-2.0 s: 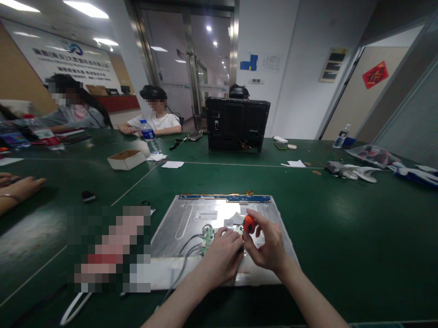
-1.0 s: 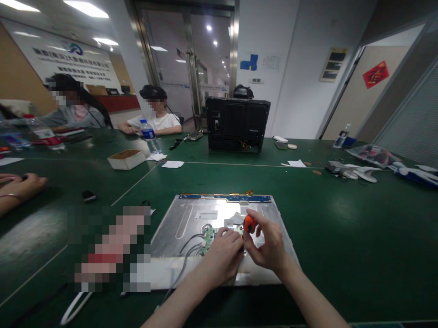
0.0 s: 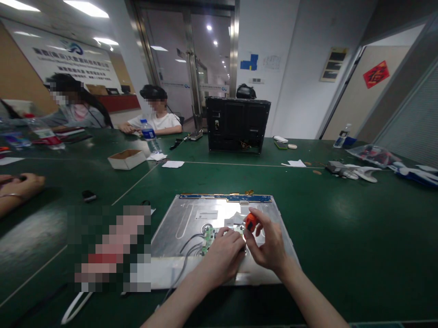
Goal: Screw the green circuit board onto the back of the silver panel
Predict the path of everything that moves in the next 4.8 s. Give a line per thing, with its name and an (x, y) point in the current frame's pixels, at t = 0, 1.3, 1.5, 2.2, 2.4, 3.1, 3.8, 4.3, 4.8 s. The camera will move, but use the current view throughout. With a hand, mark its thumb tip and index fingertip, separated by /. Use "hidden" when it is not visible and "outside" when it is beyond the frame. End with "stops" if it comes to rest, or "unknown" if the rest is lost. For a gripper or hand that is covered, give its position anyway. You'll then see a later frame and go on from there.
orange-handled screwdriver: (250, 224) (258, 224) (265, 221) (273, 244) (275, 245) (298, 245) (313, 235) (322, 230) (337, 228)
silver panel with green circuit board: (221, 235) (221, 235) (221, 235) (219, 236) (220, 237) (240, 242) (288, 240) (299, 235) (307, 231)
left hand: (241, 251)/(246, 251) (242, 257)/(247, 252) (245, 252)/(244, 238) (176, 261)/(173, 244) (175, 261)/(173, 244) (184, 261)/(185, 251) (234, 263)/(233, 243) (252, 261)/(247, 238) (264, 254)/(257, 233)
right hand: (249, 234)/(250, 211) (254, 229)/(258, 211) (262, 226)/(264, 208) (271, 244)/(268, 233) (272, 245)/(271, 236) (296, 244)/(295, 241) (304, 231)/(305, 230) (322, 232)/(315, 227) (331, 227)/(328, 225)

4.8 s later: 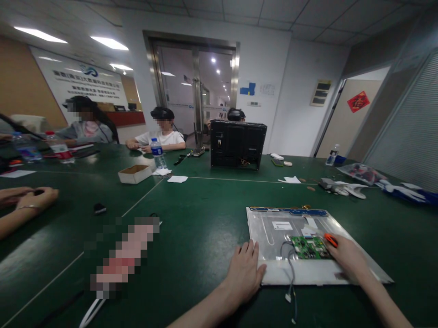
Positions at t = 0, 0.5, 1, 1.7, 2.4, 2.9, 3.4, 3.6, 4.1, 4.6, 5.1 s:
orange-handled screwdriver: (331, 241) (342, 258) (341, 239) (323, 228) (355, 249) (339, 238) (310, 244) (324, 242) (368, 239) (323, 252) (274, 267)
silver panel with green circuit board: (303, 242) (303, 241) (308, 240) (327, 234) (337, 234) (336, 231) (336, 231) (358, 226) stops
left hand: (265, 264)/(258, 245) (267, 261)/(261, 243) (278, 262)/(269, 242) (316, 277)/(295, 241) (328, 276)/(305, 240) (328, 275)/(308, 242) (297, 246)/(302, 239) (297, 269)/(299, 260) (267, 304)/(259, 291) (249, 313)/(246, 289) (237, 293)/(243, 274)
right hand: (326, 239)/(324, 238) (339, 260)/(335, 259) (336, 239)/(333, 236) (320, 231)/(317, 230) (344, 248)/(342, 246) (334, 238)/(333, 239) (306, 243)/(308, 245) (324, 243)/(328, 249) (365, 239)/(366, 250) unknown

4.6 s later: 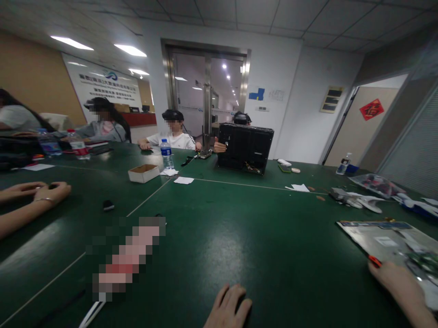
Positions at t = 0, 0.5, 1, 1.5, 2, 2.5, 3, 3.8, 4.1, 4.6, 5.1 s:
orange-handled screwdriver: (336, 271) (281, 282) (186, 317) outside (268, 258) (247, 238) stops
silver panel with green circuit board: (403, 255) (403, 255) (302, 267) (248, 273) (235, 272) stops
left hand: outside/(250, 304) (241, 309)/(249, 287) unknown

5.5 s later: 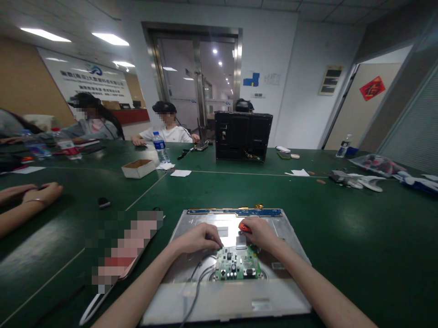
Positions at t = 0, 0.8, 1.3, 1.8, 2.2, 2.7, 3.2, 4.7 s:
orange-handled screwdriver: (244, 228) (244, 228) (245, 224) (234, 209) (244, 208) (240, 204) (229, 214) (223, 218)
right hand: (244, 232)/(242, 232) (242, 233)/(240, 232) (244, 227)/(241, 227) (227, 197)/(228, 213) (233, 208)/(237, 209) (235, 206)/(248, 190) (225, 218)/(233, 193) (222, 226)/(223, 200)

